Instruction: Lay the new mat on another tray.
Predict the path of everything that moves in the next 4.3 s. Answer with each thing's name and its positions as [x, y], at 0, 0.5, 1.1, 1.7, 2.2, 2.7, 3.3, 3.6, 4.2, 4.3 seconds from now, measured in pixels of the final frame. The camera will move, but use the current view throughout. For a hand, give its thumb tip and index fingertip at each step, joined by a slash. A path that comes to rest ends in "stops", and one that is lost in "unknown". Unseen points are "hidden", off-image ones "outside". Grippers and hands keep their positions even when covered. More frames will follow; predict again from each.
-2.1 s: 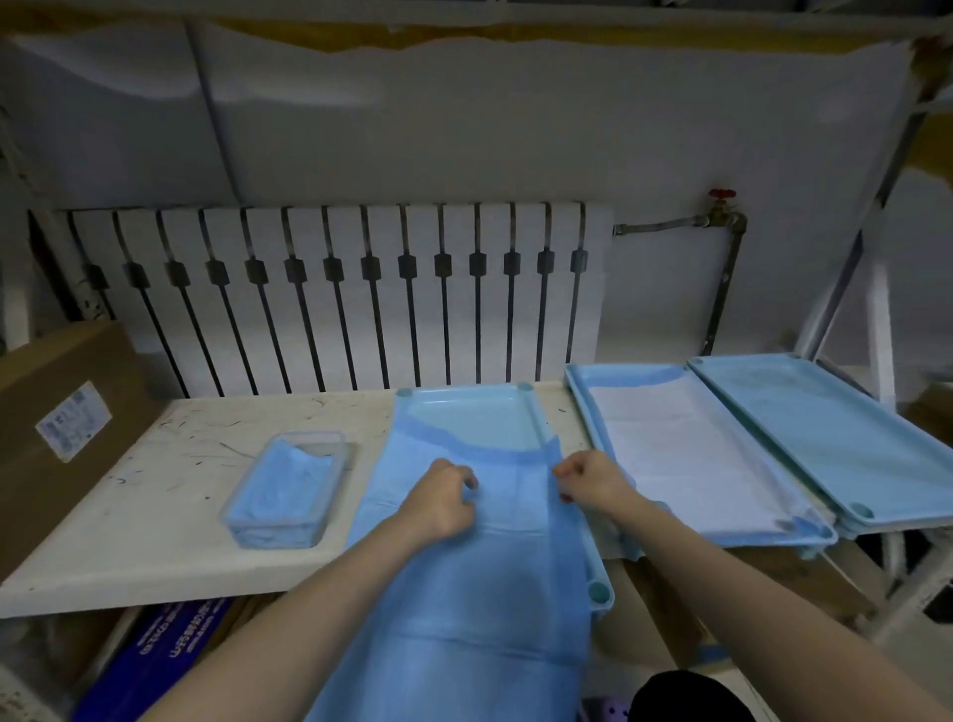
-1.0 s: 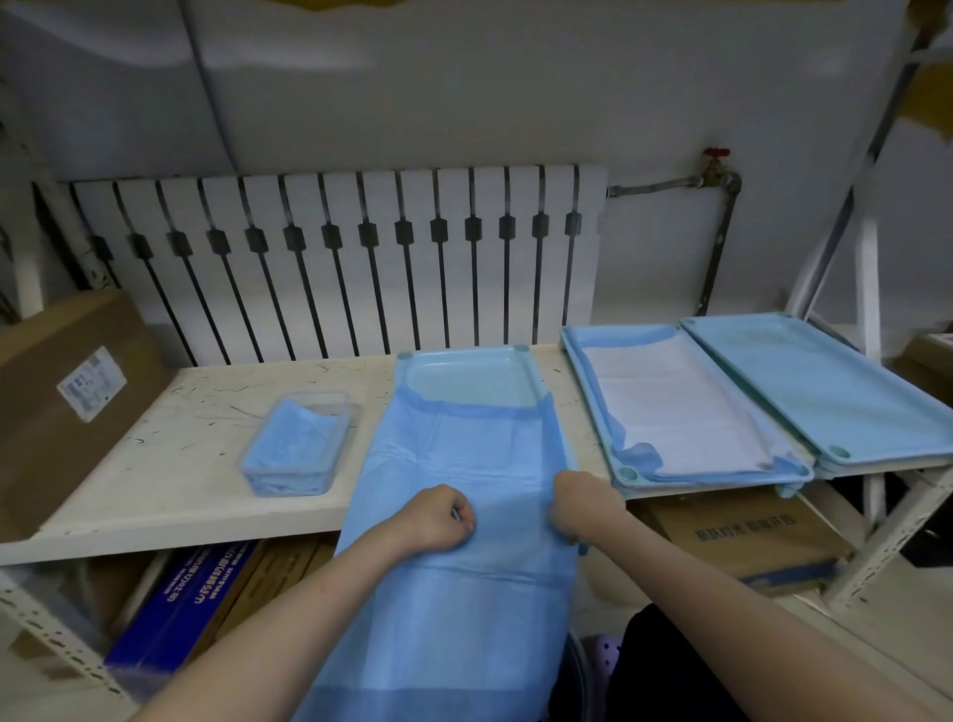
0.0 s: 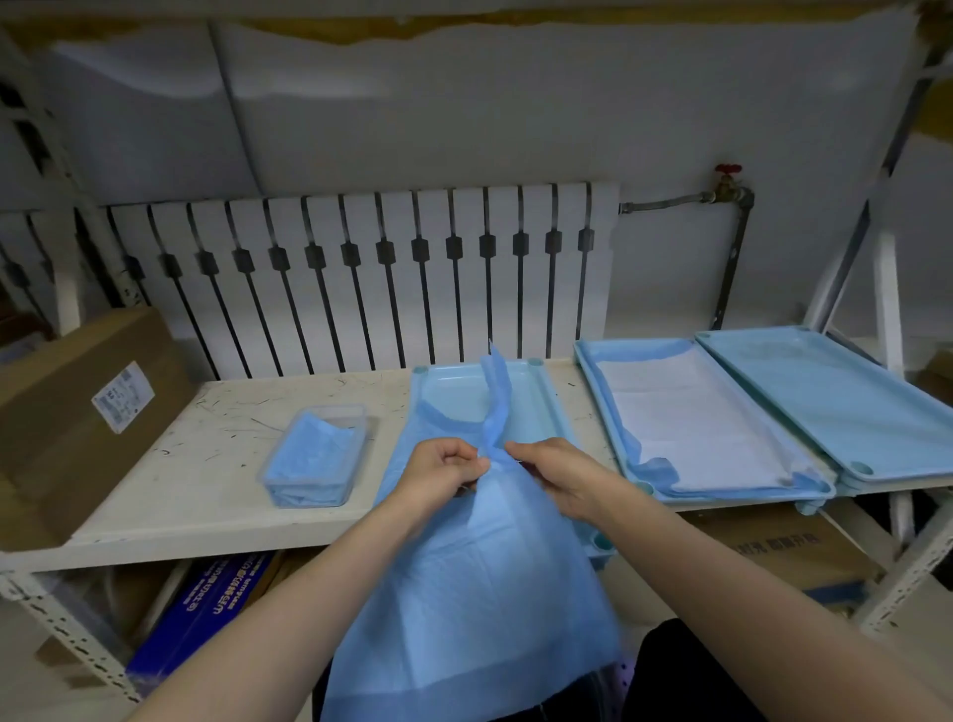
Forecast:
blue and white absorbent mat: [474, 573] [448, 569] [454, 577] [461, 521] [506, 513] [450, 564] [430, 562] [425, 556] [428, 565] [440, 562]
left hand: [490, 464]/[482, 465] [476, 443]/[465, 458] [469, 434]/[453, 451] [382, 409]/[402, 407] [340, 436]/[282, 428] [374, 470]/[388, 441] [394, 504]/[430, 488] [416, 494]/[440, 481] [377, 436]/[375, 419] [364, 426]/[357, 398]
right hand: [502, 451]/[499, 468] [469, 461]/[463, 468] [469, 451]/[469, 456] [542, 416]/[534, 416] [610, 400]/[619, 386] [473, 575]/[464, 541] [466, 502]/[459, 508] [477, 457]/[455, 469] [477, 476]/[457, 468] [487, 471]/[467, 470]

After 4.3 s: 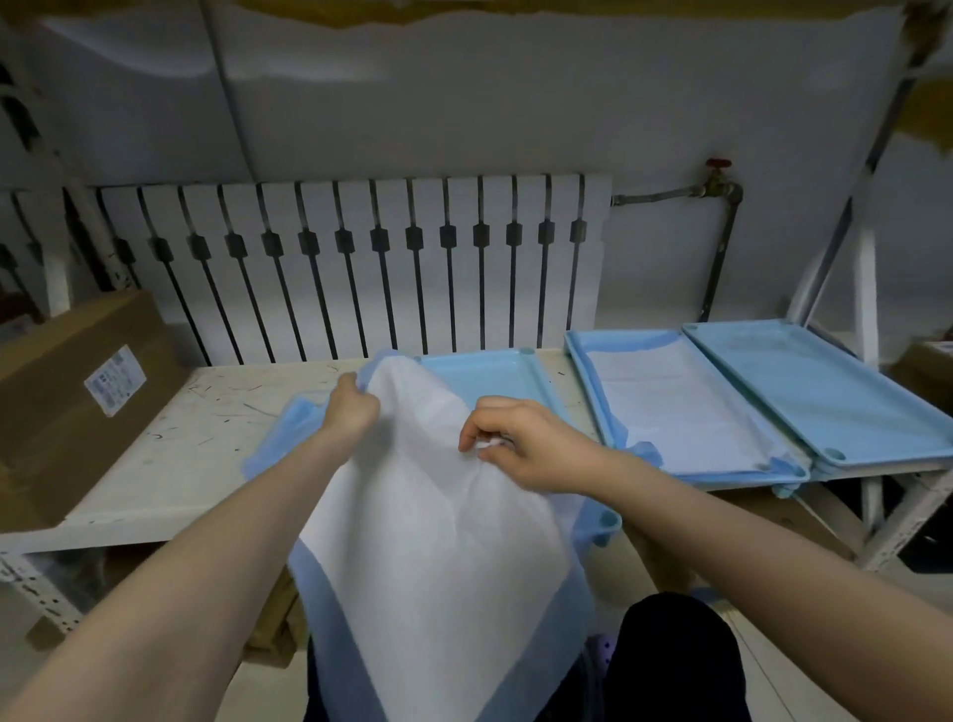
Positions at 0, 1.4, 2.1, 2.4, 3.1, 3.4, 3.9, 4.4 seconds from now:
blue and white absorbent mat: [435, 536] [471, 439] [336, 339] [362, 450] [430, 457] [448, 451] [440, 464] [443, 456]
left hand: [362, 407]/[354, 380] [410, 254]/[409, 259] [271, 39]/[260, 40] [363, 204]/[348, 204] [359, 364]/[347, 351] [356, 324]/[339, 326] [452, 308]/[456, 308] [431, 293]/[451, 308]
right hand: [482, 449]/[463, 447] [604, 349]/[597, 365] [531, 384]/[503, 377] [534, 530]/[517, 519] [531, 365]/[516, 357] [561, 329]/[551, 332] [465, 290]/[465, 260] [508, 277]/[498, 277]

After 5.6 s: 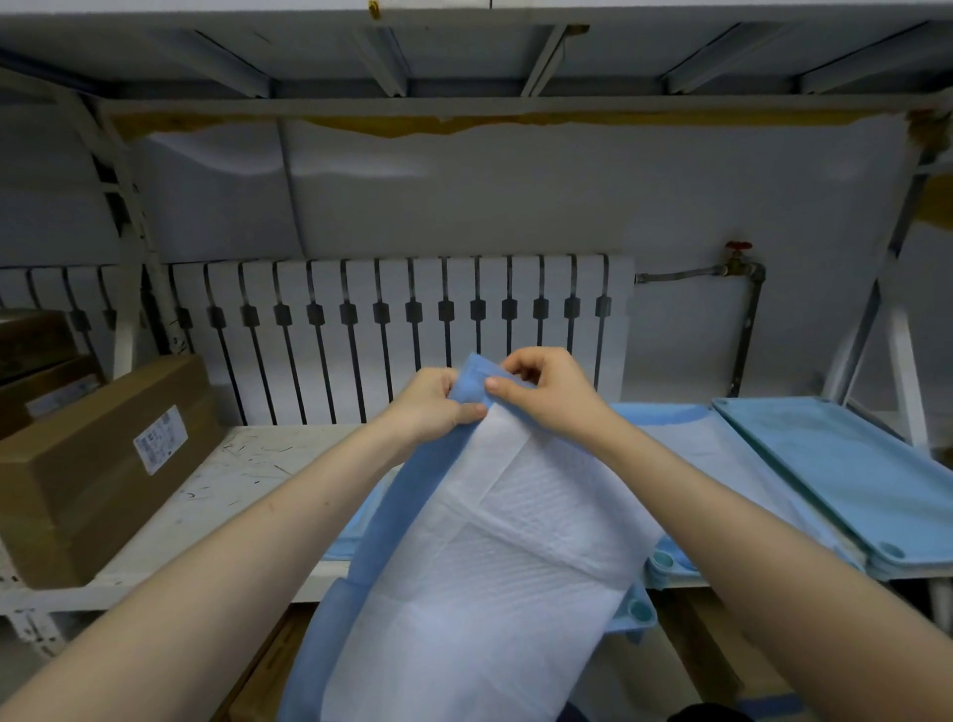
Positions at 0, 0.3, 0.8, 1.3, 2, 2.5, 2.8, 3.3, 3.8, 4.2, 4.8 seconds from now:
blue and white absorbent mat: [476, 558] [475, 557] [435, 520] [463, 490] [460, 517] [412, 487] [391, 491] [447, 531] [535, 536] [518, 520] [509, 490]
left hand: [486, 407]/[481, 405] [494, 435]/[465, 429] [429, 380]/[410, 375] [348, 387]/[344, 392] [463, 314]/[455, 334] [351, 244]/[361, 262] [278, 257]/[293, 271] [453, 291]/[450, 306] [384, 471]/[373, 463] [409, 350]/[403, 364] [441, 441]/[432, 408]
right hand: [488, 378]/[493, 387] [477, 368]/[479, 370] [575, 455]/[597, 438] [578, 349]/[587, 372] [479, 333]/[504, 366] [530, 481]/[535, 495] [578, 496]/[590, 518] [468, 407]/[478, 404] [549, 348]/[533, 366] [589, 402]/[586, 411] [568, 401]/[561, 392]

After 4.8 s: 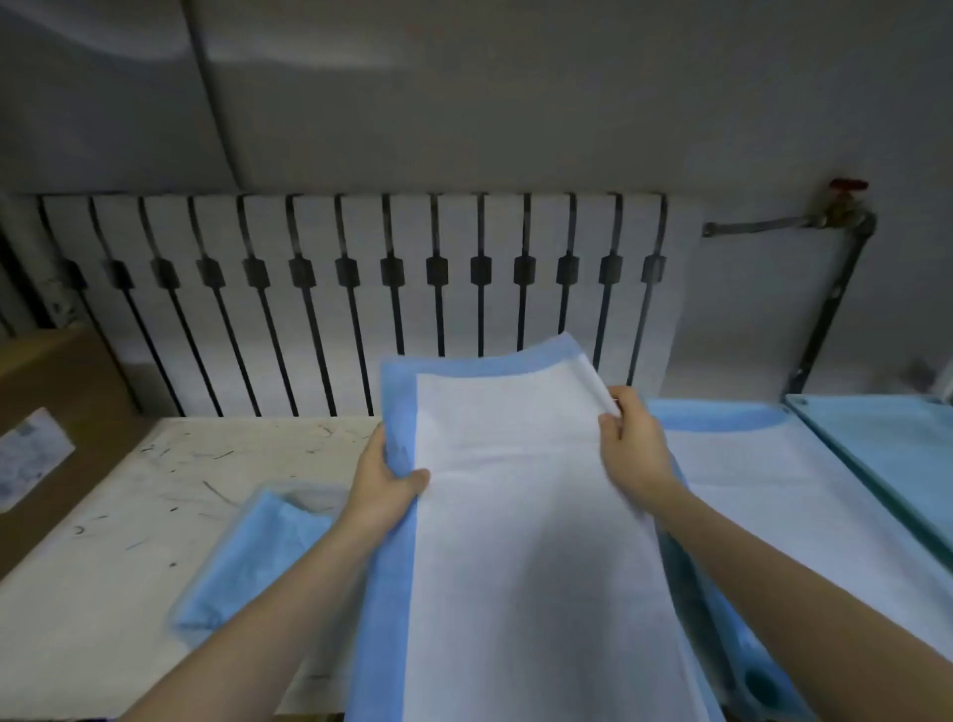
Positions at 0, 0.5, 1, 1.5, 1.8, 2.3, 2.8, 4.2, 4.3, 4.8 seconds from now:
blue and white absorbent mat: [521, 551] [525, 582] [529, 605] [543, 635] [521, 632] [510, 586] [508, 579] [522, 592] [522, 600] [528, 600]
left hand: [423, 473]/[412, 423] [434, 508]/[382, 444] [419, 651]/[391, 597] [416, 710]/[426, 697] [432, 604]/[420, 562] [453, 512]/[453, 470] [485, 490]/[470, 461] [429, 680]/[437, 583] [428, 687]/[436, 585] outside/[455, 671]
right hand: [610, 416]/[600, 402] [589, 472]/[601, 449] [639, 656]/[637, 616] [698, 703]/[686, 694] [599, 606]/[592, 572] [556, 513]/[568, 479] [530, 459]/[545, 445] [500, 673]/[482, 605] [513, 690]/[498, 610] outside/[522, 647]

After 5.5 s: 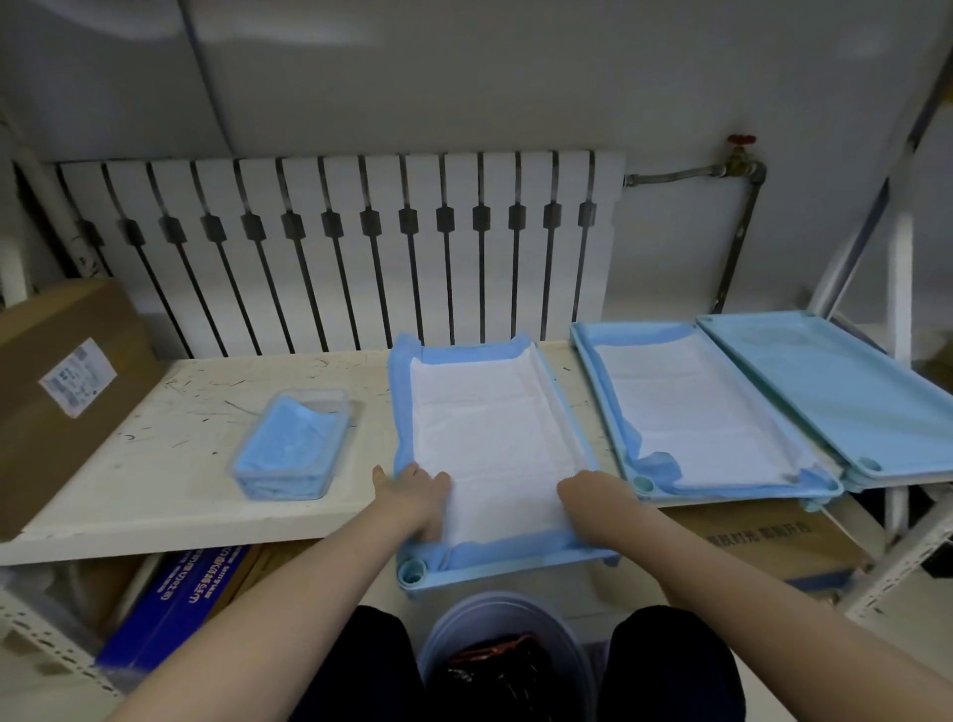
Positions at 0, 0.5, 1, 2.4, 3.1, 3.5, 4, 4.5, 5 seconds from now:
blue and white absorbent mat: [488, 447] [485, 448] [480, 453] [479, 455] [483, 441] [484, 443] [493, 454] [494, 444] [517, 413]
light blue plastic tray: [506, 566] [506, 566] [506, 566] [506, 566] [506, 566] [506, 566] [492, 471] [496, 455] [518, 422]
left hand: [418, 526]/[434, 488] [427, 478]/[435, 465] [441, 427]/[445, 408] [456, 399]/[441, 374] [432, 442]/[433, 428] [433, 532]/[432, 510] [435, 533]/[434, 524] [410, 521]/[403, 498] [436, 488]/[434, 471]
right hand: [589, 509]/[575, 498] [554, 474]/[549, 472] [489, 427]/[483, 405] [499, 374]/[506, 365] [518, 428]/[516, 420] [554, 485]/[545, 483] [506, 541]/[533, 547] [545, 548]/[538, 534] [548, 480]/[568, 496]

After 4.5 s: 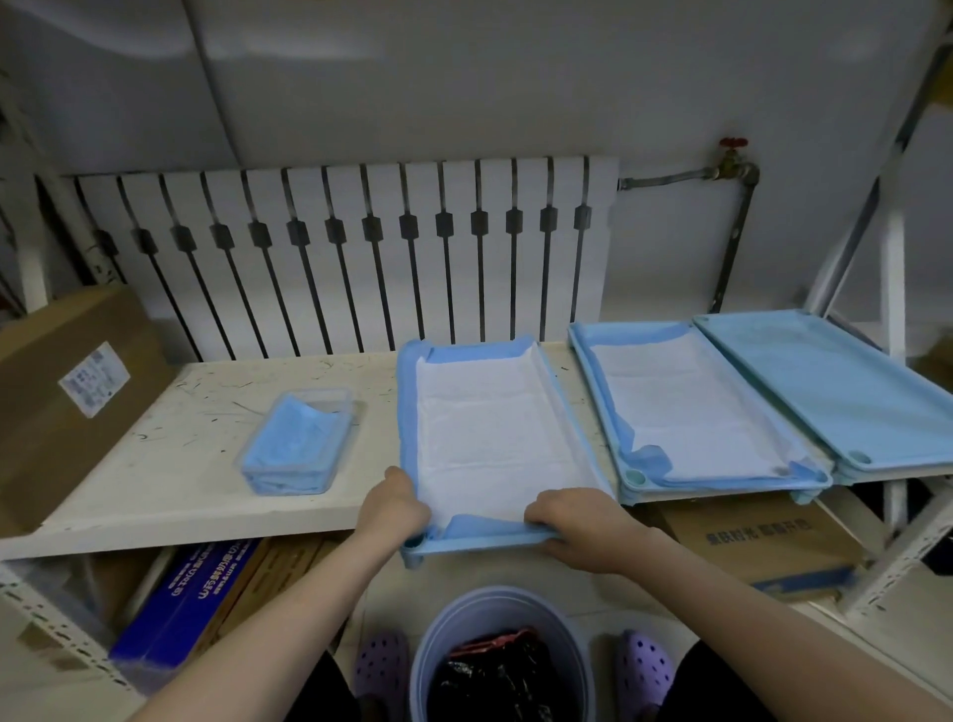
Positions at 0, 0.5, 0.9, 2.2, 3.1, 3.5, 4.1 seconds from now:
blue and white absorbent mat: [488, 436] [511, 407] [533, 403] [568, 399] [568, 399] [533, 427] [589, 425]
light blue plastic tray: [491, 447] [513, 416] [533, 412] [566, 409] [566, 409] [533, 434] [588, 431]
blue tray lined with a mat: [685, 405] [685, 405] [685, 405] [685, 405] [685, 405] [696, 406] [739, 398]
empty light blue plastic tray: [823, 387] [823, 387] [823, 387] [804, 375] [384, 303] [408, 369] [427, 386]
left hand: [410, 512]/[404, 490] [436, 481]/[433, 464] [502, 437]/[496, 406] [620, 451]/[618, 434] [394, 358]/[392, 332] [328, 425]/[350, 394] [355, 437]/[374, 415]
right hand: [540, 537]/[533, 524] [543, 472]/[562, 487] [632, 424]/[639, 434] [821, 396]/[796, 375] [470, 424]/[482, 387] [488, 505]/[492, 479] [571, 542]/[569, 518]

